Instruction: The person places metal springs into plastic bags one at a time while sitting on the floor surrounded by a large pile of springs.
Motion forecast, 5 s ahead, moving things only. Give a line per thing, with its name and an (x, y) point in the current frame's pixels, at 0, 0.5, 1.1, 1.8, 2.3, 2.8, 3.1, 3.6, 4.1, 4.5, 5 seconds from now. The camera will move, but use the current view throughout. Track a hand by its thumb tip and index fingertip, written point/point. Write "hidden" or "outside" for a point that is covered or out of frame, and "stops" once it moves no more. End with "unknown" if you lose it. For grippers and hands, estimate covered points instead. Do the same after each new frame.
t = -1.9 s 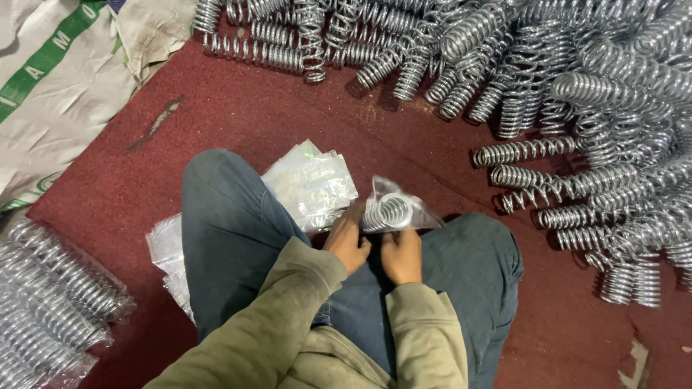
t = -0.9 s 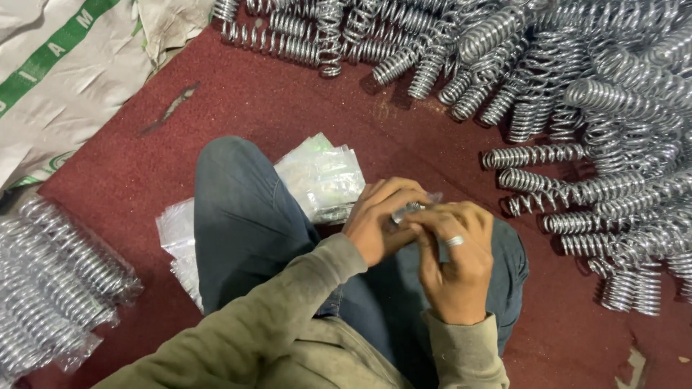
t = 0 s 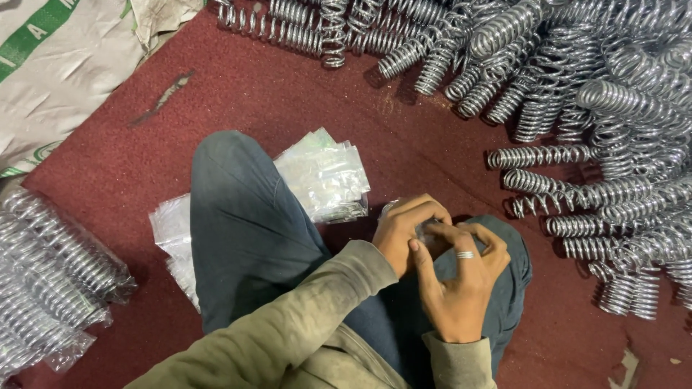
metal coil spring in clear plastic bag: (414, 227) (415, 233) (271, 172) (14, 211) (117, 228) stops
metal coil spring: (556, 201) (556, 201) (556, 201) (556, 201) (550, 191) (419, 205) (413, 200) (403, 216) (415, 218) stops
clear plastic bag: hidden hidden hidden hidden hidden hidden (335, 169) (327, 161) (384, 154) (394, 282) (358, 329)
left hand: (441, 230)/(445, 229) (434, 266)/(439, 217) (291, 190)/(286, 163) (94, 210)/(61, 187) (299, 151)/(288, 141) (326, 178)/(316, 162) (341, 164)/(329, 138) (310, 135)/(315, 130) (394, 135)/(400, 123) (366, 231)/(412, 236) (390, 270)/(395, 278)
right hand: (412, 242)/(433, 228) (422, 246)/(428, 225) (322, 273)/(321, 231) (478, 220)/(486, 207) (508, 188)/(522, 197) (431, 183)/(436, 195) (420, 186)/(425, 200) (418, 199)/(413, 210) (417, 202)/(453, 178) (463, 198)/(449, 200) (434, 257)/(426, 271)

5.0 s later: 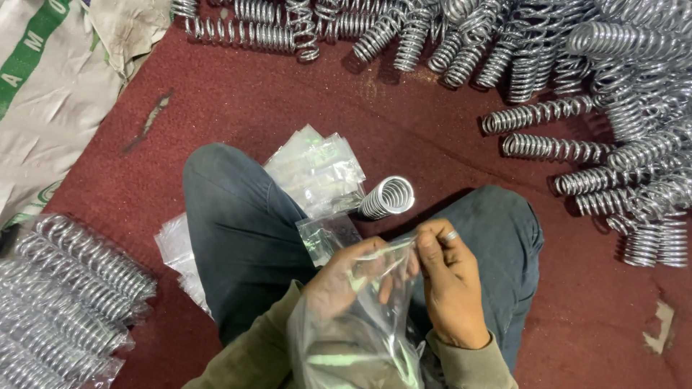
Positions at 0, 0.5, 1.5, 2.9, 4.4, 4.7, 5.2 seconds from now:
metal coil spring: (386, 198) (386, 198) (386, 187) (397, 180) (397, 217) (236, 175) (98, 229)
clear plastic bag: (355, 319) (384, 284) (363, 226) (396, 176) (398, 217) (237, 175) (98, 229)
left hand: (380, 254)/(387, 261) (383, 187)/(382, 194) (357, 184)/(360, 193) (391, 214)/(368, 189) (377, 245)/(360, 213) (272, 205)/(233, 168) (156, 234)/(137, 203)
right hand: (421, 233)/(416, 250) (411, 181)/(414, 192) (384, 182)/(384, 184) (379, 237)/(396, 197) (425, 249)/(409, 211) (313, 291)/(327, 213) (429, 270)/(449, 217)

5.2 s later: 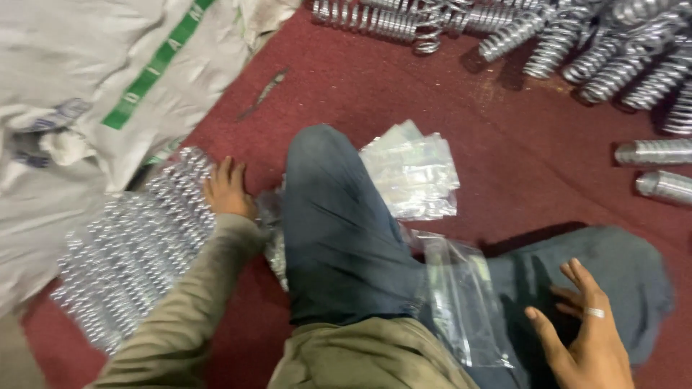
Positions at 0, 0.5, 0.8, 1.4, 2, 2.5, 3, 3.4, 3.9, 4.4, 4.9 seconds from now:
metal coil spring: (208, 184) (236, 208) stops
metal coil spring: (667, 186) outside outside (642, 195) (657, 202) (532, 251) stops
clear plastic bag: (208, 184) (236, 208) stops
clear plastic bag: (463, 299) (463, 299) (463, 299) (463, 299) (469, 332) (577, 388) (586, 337) outside (505, 371) (535, 348) (519, 328)
left hand: (249, 198)/(241, 167) (326, 204)/(306, 170) (326, 207)/(305, 172) (373, 244)/(370, 217) (489, 334)/(468, 338) (483, 377)/(480, 363) (532, 318)/(525, 291) (538, 345)/(541, 356) (484, 270)/(480, 306) (515, 234)/(513, 253) (510, 239)/(509, 257)
right hand: (535, 317)/(578, 264) (655, 223)/outside (628, 202)/(669, 204) (665, 187)/outside outside (517, 262)/(541, 261) (573, 317)/(566, 292) (578, 325)/(579, 326) (531, 310)/(528, 322) (553, 277)/(545, 265) (556, 276)/(545, 277)

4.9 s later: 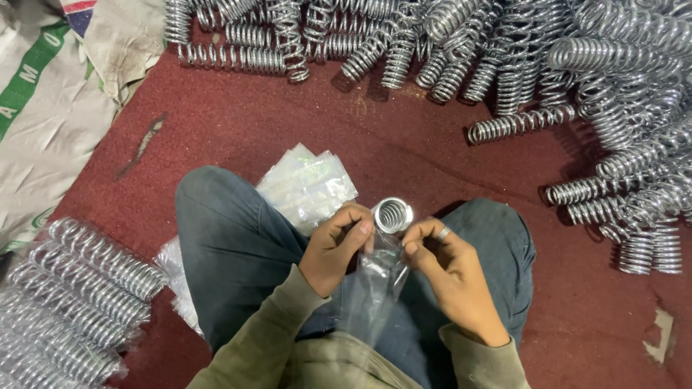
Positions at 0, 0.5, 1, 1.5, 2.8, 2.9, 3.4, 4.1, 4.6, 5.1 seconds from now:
metal coil spring: (389, 217) (395, 217) (392, 221) (388, 219) (391, 232) (391, 235) (395, 262) (393, 263) (318, 252) (146, 258)
clear plastic bag: (373, 292) (444, 242) (385, 212) (385, 217) (390, 229) (390, 232) (401, 261) (393, 262) (318, 252) (146, 258)
left hand: (371, 219)/(377, 235) (383, 196)/(389, 198) (360, 214)/(352, 225) (360, 216)/(355, 217) (388, 232)/(389, 217) (382, 231)/(388, 219) (394, 281)/(385, 242) (434, 287)/(435, 293) (332, 267)/(338, 242) (177, 278)/(169, 250)
right hand: (409, 240)/(403, 243) (403, 211)/(394, 215) (382, 220)/(385, 221) (385, 224)/(392, 213) (416, 227)/(408, 223) (416, 229)/(410, 225) (435, 246)/(426, 245) (435, 283)/(433, 247) (366, 283)/(378, 249) (360, 297)/(363, 273)

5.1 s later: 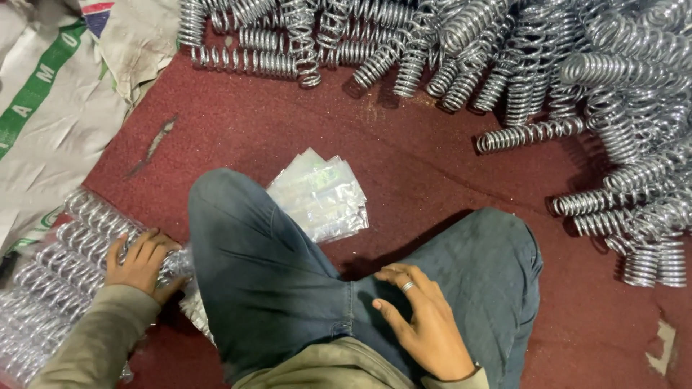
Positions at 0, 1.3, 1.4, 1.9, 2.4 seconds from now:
metal coil spring: (531, 134) (522, 152) (512, 154) (418, 191) (412, 190)
left hand: (184, 278)/(176, 250) (279, 191)/(276, 181) (297, 191)/(290, 175) (337, 194)/(325, 174) (310, 167)/(316, 161)
right hand: (374, 302)/(377, 278) (481, 160)/(515, 171) (485, 158)/(490, 163) (379, 211)/(394, 187) (379, 208)/(402, 177)

